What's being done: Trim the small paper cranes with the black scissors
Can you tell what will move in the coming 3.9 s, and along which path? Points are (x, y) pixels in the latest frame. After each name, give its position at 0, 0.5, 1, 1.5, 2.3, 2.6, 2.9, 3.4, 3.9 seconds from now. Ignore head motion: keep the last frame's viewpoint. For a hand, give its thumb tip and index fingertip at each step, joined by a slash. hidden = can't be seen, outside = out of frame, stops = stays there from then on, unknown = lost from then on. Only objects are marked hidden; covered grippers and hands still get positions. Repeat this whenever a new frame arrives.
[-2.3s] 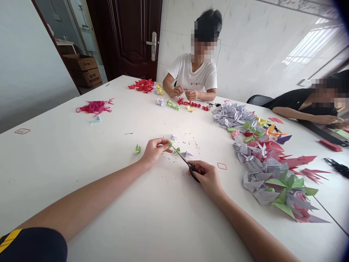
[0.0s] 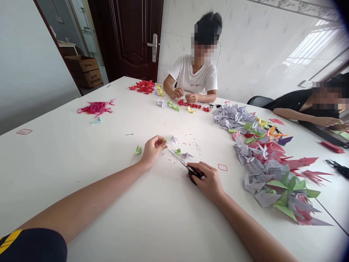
small green paper crane: (164, 142) (165, 144) (168, 143) (169, 145) stops
left hand: (168, 142)/(166, 143) (169, 144)/(167, 143) (170, 143)/(169, 143) (171, 145)/(170, 145) (171, 146)/(171, 145) stops

